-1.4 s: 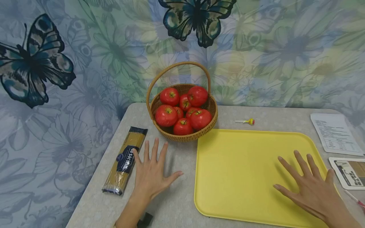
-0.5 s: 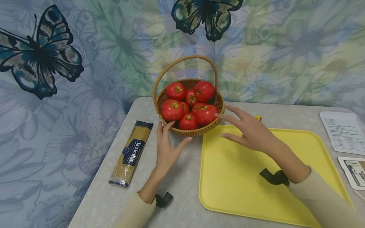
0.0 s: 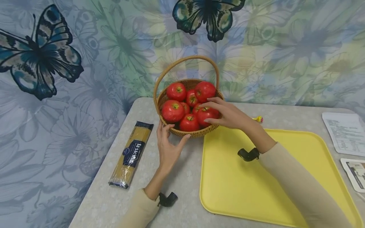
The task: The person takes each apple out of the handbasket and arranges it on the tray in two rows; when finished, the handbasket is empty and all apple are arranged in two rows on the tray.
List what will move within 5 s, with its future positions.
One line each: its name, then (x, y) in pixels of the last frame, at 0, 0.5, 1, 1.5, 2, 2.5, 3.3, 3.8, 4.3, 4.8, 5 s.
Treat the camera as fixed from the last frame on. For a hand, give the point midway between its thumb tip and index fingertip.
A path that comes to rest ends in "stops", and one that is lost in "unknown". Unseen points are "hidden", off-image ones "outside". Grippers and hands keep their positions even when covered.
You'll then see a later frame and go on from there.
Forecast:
red apple: (208, 115) (208, 116) (212, 110) (237, 127) (230, 142) stops
red apple: (173, 111) (173, 111) (173, 111) (173, 111) (173, 111) (173, 111) (172, 112) (173, 112) (196, 106) (258, 125) (263, 138)
right hand: (199, 115) (197, 118) (206, 114) (229, 132) (222, 147) (221, 137) (167, 110) (166, 112) (189, 107) (252, 127) (256, 138)

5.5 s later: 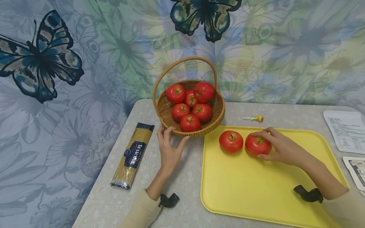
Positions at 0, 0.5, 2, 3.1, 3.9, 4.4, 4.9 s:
red apple: (258, 144) (249, 145) stops
red apple: (204, 92) (204, 92) (202, 92) (287, 147) (280, 144) stops
right hand: (251, 147) (239, 120) (196, 96) (282, 147) (252, 126) (196, 107) (179, 95)

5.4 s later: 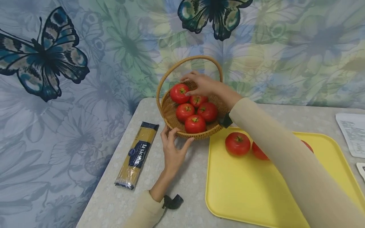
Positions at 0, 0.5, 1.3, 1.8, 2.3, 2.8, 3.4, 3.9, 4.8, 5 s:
red apple: (180, 94) (180, 94) (177, 94) (179, 88) (213, 94) (318, 127) (336, 159) stops
right hand: (178, 87) (173, 90) (170, 95) (172, 90) (207, 98) (309, 131) (320, 158) (320, 149) (206, 124) (192, 124)

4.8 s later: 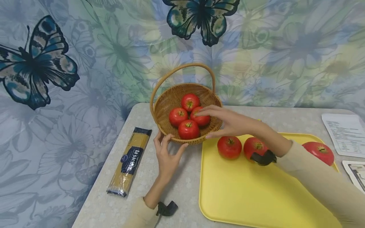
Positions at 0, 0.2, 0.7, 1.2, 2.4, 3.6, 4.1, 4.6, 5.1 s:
red apple: (189, 130) (189, 130) (187, 130) (187, 125) (232, 175) stops
red apple: (201, 117) (201, 117) (201, 117) (201, 117) (201, 117) (201, 117) (194, 122) (195, 121) (195, 115)
right hand: (198, 127) (184, 126) (178, 131) (178, 125) (223, 178) (190, 122) (190, 127) (190, 124) (192, 117)

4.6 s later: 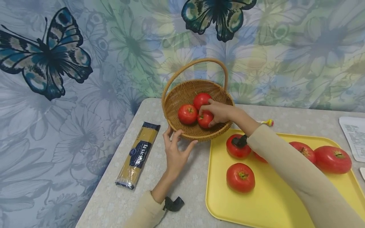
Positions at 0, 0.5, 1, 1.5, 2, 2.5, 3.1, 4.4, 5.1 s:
red apple: (206, 119) (207, 113) (248, 128) (280, 171) (275, 179) stops
right hand: (200, 122) (203, 114) (248, 132) (280, 175) (276, 183) (282, 178) (246, 132) (195, 112) (195, 106)

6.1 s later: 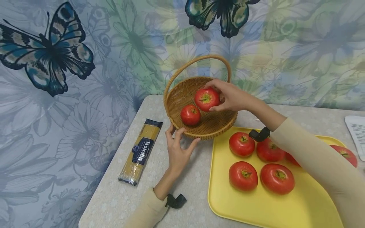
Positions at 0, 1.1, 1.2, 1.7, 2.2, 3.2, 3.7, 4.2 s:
red apple: (207, 99) (294, 153) (307, 162) (317, 183) (316, 185) (316, 185) (316, 185) hidden
right hand: (203, 100) (290, 152) (302, 160) (313, 179) (314, 180) (260, 145) (212, 108) (185, 107)

